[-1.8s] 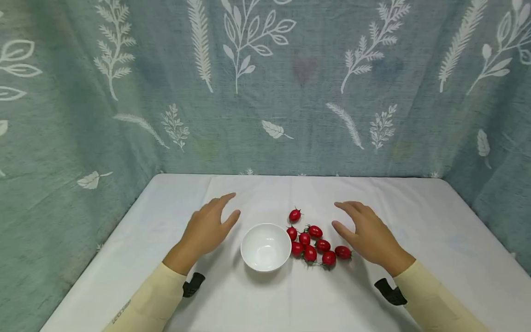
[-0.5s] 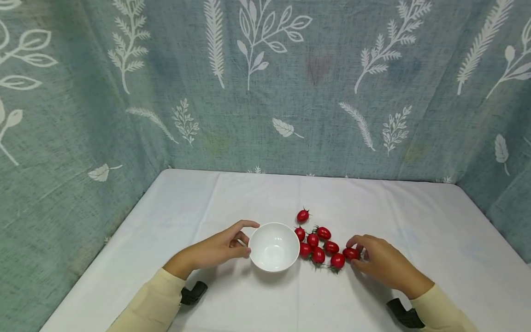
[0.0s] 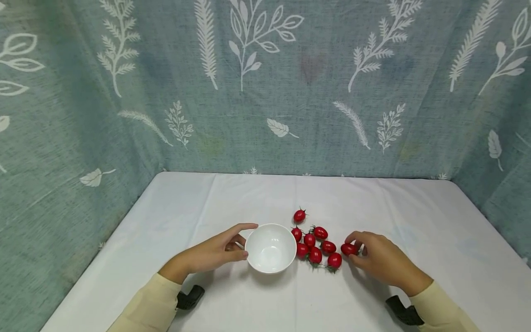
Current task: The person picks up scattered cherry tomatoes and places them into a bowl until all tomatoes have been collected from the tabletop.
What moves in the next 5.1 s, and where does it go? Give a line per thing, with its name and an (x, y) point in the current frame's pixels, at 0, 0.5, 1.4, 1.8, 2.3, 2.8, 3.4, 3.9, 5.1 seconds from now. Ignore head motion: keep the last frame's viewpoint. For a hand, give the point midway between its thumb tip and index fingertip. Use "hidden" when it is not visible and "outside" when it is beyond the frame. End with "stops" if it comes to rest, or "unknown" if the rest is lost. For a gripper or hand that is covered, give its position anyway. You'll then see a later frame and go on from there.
red cherry tomato: (349, 249) (337, 240) (295, 238) (281, 238) (275, 243) (272, 247) (271, 251) stops
right hand: (335, 252) (325, 243) (285, 240) (271, 241) (265, 246) (262, 249) (261, 252) (267, 246) (300, 227)

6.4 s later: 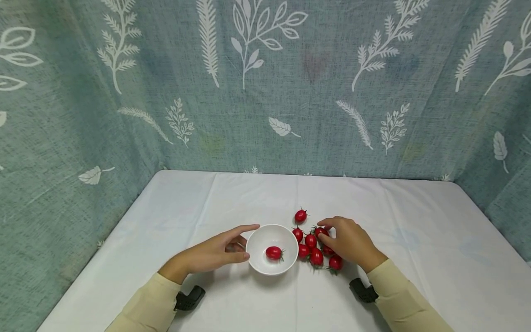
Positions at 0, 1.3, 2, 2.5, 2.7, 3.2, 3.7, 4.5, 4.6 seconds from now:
red cherry tomato: (322, 233) (321, 231) (317, 228) (312, 229) (310, 231) (300, 235) (286, 240) (279, 246) (278, 247)
right hand: (308, 232) (307, 232) (303, 229) (299, 230) (296, 232) (288, 237) (273, 241) (266, 247) (266, 249)

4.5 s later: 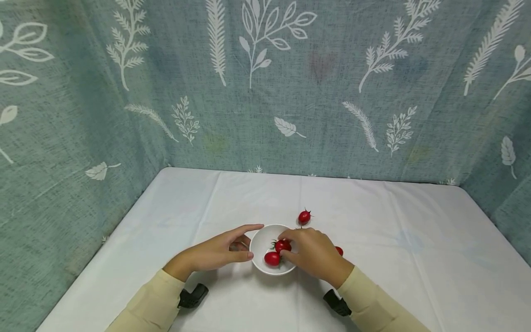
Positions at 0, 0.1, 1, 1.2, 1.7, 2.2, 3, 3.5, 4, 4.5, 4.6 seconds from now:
right hand: (270, 247) (270, 248) (269, 254) (269, 253) (273, 244) (284, 231) (298, 230) (300, 236) (299, 239) stops

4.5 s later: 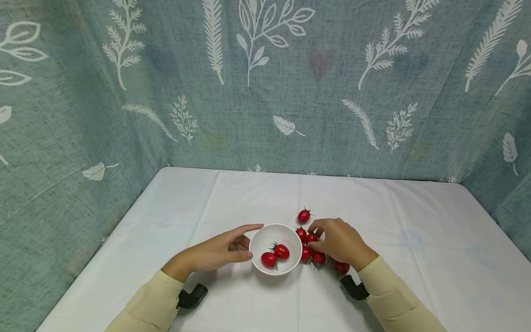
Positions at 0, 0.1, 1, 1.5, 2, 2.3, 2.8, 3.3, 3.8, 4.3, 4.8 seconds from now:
red cherry tomato: (312, 239) (312, 239) (311, 235) (307, 233) (303, 232) (299, 235) (292, 241) (289, 246) (285, 250) (282, 252) (283, 254)
right hand: (299, 240) (299, 240) (297, 237) (294, 233) (290, 233) (286, 235) (279, 242) (276, 247) (272, 251) stops

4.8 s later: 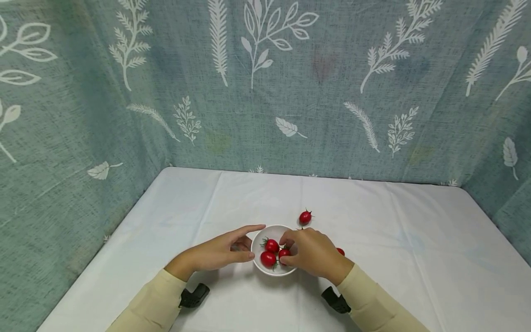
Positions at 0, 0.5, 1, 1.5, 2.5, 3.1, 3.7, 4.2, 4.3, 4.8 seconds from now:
red cherry tomato: (305, 218) (305, 218) (305, 218) (305, 217) (305, 219) (307, 219) (305, 224) (299, 230) (296, 231) (286, 240)
right hand: (271, 253) (281, 236) (291, 225) (294, 219) (292, 222) (293, 223) (292, 226) (285, 232) (284, 234) (273, 242)

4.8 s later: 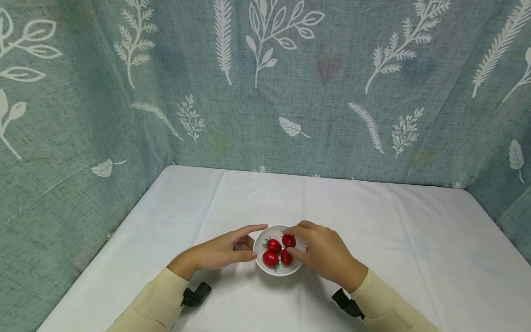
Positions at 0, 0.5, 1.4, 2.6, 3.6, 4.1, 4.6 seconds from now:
red cherry tomato: (289, 241) (280, 247) stops
right hand: (275, 242) (267, 250) (271, 248) (292, 235) (292, 239) (294, 236) (294, 232)

